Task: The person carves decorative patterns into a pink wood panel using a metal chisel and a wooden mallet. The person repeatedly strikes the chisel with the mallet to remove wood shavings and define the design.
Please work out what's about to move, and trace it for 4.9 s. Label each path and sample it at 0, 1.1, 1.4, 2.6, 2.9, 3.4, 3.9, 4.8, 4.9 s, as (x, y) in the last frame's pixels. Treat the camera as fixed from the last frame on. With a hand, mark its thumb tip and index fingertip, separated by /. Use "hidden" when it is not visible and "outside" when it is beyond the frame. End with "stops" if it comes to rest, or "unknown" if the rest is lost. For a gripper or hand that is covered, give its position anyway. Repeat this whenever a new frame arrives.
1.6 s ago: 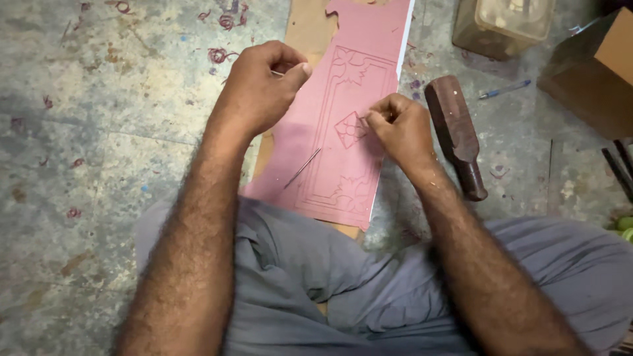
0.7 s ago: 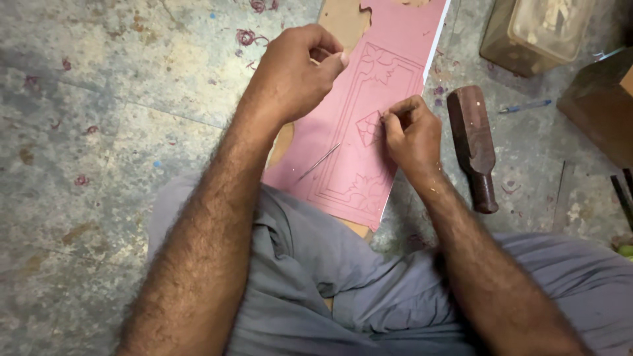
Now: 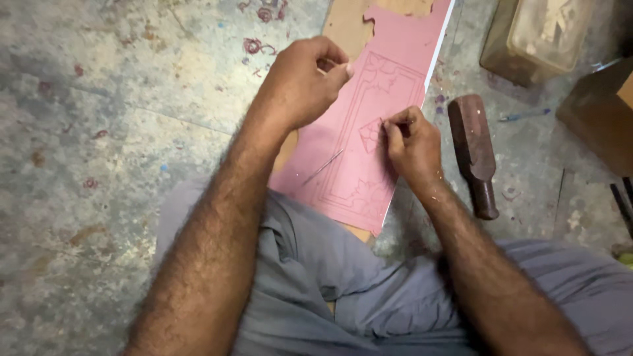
thin metal chisel: (398, 123) (399, 124) (397, 128) (358, 129) (373, 140) (345, 147) (347, 152) (354, 151) (356, 150)
left hand: (350, 67)/(343, 61) (353, 81)/(344, 74) (350, 104)/(344, 96) (362, 119)/(362, 118) (374, 139)/(375, 135) (349, 139)/(342, 140) (357, 143)/(350, 145) stops
right hand: (390, 119)/(394, 120) (388, 123)/(394, 124) (388, 129)/(393, 127) (377, 149)/(376, 149) (375, 138)/(362, 146) (343, 149)/(335, 154) (332, 160)/(325, 163) (338, 163)/(328, 161) (338, 164)/(329, 162)

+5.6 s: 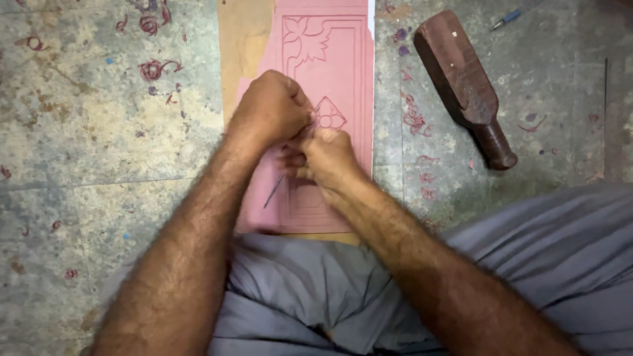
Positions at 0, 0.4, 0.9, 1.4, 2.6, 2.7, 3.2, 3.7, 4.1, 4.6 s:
thin metal chisel: (308, 126) (308, 123) (309, 126) (312, 123) (310, 119) (314, 114) (319, 112) (322, 94) (402, 47) (361, 64)
left hand: (311, 115)/(305, 116) (307, 113)/(304, 114) (300, 108)/(300, 113) (303, 102)/(297, 110) (305, 110)/(304, 117) (311, 109)/(308, 116) (308, 107)/(307, 115) (317, 90)/(323, 95) (326, 77)/(337, 50) (231, 23)/outside
right hand: (294, 136)/(288, 142) (295, 134)/(291, 141) (297, 135)/(289, 140) (300, 132)/(292, 136) (295, 130)/(293, 141) (297, 128)/(294, 137) (302, 122)/(301, 135) (314, 104)/(311, 117) (387, 52)/(383, 63) (355, 83)/(353, 94)

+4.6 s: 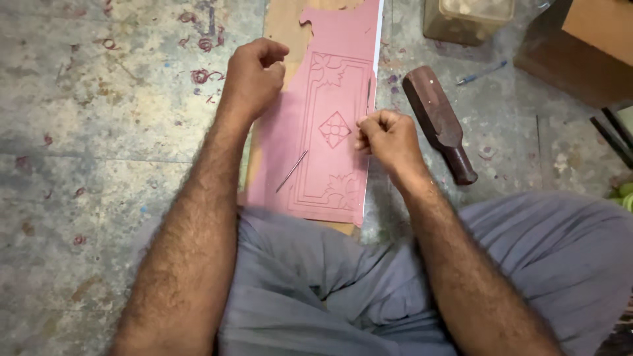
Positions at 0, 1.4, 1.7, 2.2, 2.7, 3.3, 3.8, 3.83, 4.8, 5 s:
thin metal chisel: (369, 107) (339, 97) (342, 96) (340, 99) (343, 96) (339, 101) (341, 102) (345, 98) (356, 101) (326, 110)
left hand: (280, 65)/(285, 49) (267, 56)/(266, 48) (265, 60)/(266, 52) (271, 57)/(269, 49) (272, 61)/(270, 53) (276, 61)/(272, 53) (283, 66)/(279, 58) (285, 69)/(280, 61) (301, 98)/(306, 84) (300, 113)/(298, 105)
right hand: (363, 120)/(360, 128) (331, 95)/(334, 98) (331, 96)/(336, 99) (330, 99)/(334, 100) (332, 95)/(336, 97) (327, 101)/(330, 104) (333, 101)/(336, 103) (336, 97)/(339, 99) (349, 96)/(353, 101) (326, 119)/(334, 126)

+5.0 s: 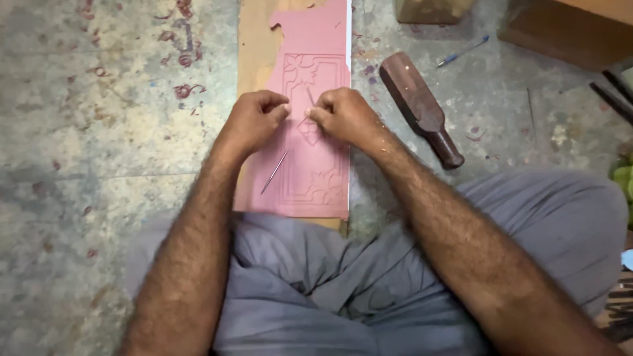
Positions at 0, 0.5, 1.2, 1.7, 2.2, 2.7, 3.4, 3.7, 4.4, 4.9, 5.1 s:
thin metal chisel: (314, 102) (313, 151) (314, 166) stops
thin metal chisel: (275, 172) (275, 172) (282, 152) (324, 144) (341, 154) (351, 116) (349, 121) (352, 118) (345, 118) stops
left hand: (286, 108)/(285, 101) (268, 157)/(255, 143) (277, 151)/(278, 159) (320, 150)/(319, 154) (326, 143)/(324, 140) (310, 107)/(317, 82) (310, 112)/(314, 100) (350, 171)/(356, 151) (292, 112)/(293, 92) stops
right hand: (312, 111)/(322, 117) (311, 156)/(325, 154) (344, 124)/(354, 121) (325, 132)/(326, 128) (352, 159)/(357, 160) (355, 126)/(362, 127) (355, 130)/(352, 119) (361, 123)/(356, 115) (350, 128)/(351, 124) stops

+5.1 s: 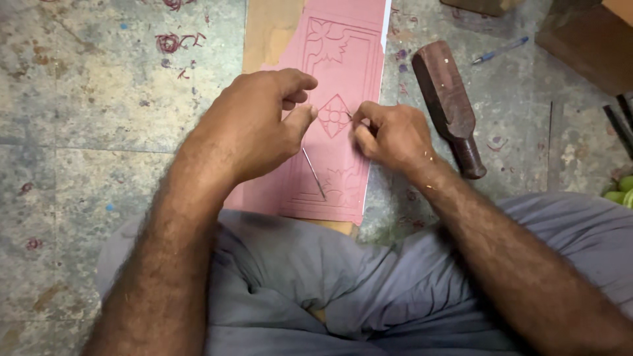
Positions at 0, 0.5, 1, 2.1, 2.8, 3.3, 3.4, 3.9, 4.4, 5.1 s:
thin metal chisel: (359, 122) (362, 120) (358, 117) (381, 102) (367, 96) (365, 99) (368, 96) (360, 99) (366, 98) (360, 116)
left hand: (309, 109)/(308, 81) (308, 113)/(305, 89) (311, 116)/(310, 90) (343, 123)/(338, 107) (283, 46)/(279, 37) (282, 33)/(274, 32) (282, 33)/(275, 32) (296, 42)/(290, 40) (298, 43)/(291, 37) (299, 48)/(291, 43)
right hand: (360, 125)/(359, 119) (363, 126)/(361, 121) (358, 124)/(358, 119) (377, 105)/(376, 98) (360, 96)/(361, 100) (357, 99)/(357, 103) (359, 98)/(357, 102) (353, 101)/(353, 102) (361, 99)/(358, 102) (354, 125)/(350, 105)

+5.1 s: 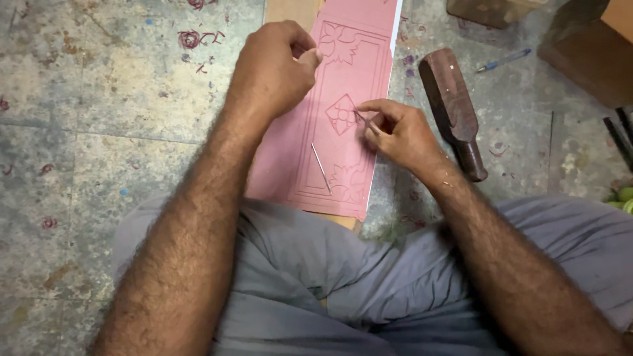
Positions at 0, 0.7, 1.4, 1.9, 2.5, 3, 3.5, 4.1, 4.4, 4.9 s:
thin metal chisel: (368, 122) (401, 118) (372, 125) (370, 126) (368, 125) (375, 117) (372, 125) (377, 123) (372, 120) (367, 109)
left hand: (317, 54)/(310, 49) (399, 203)/(394, 189) (308, 73)/(296, 49) (314, 82)/(303, 55) (318, 86)/(306, 60) stops
right hand: (362, 130)/(359, 111) (399, 117)/(394, 111) (375, 129)/(370, 121) (368, 126)/(369, 116) (368, 131)/(370, 125) (367, 118)/(371, 110) (371, 130)/(374, 122) (373, 129)/(375, 121) (369, 126)/(370, 119) (374, 115)/(373, 113)

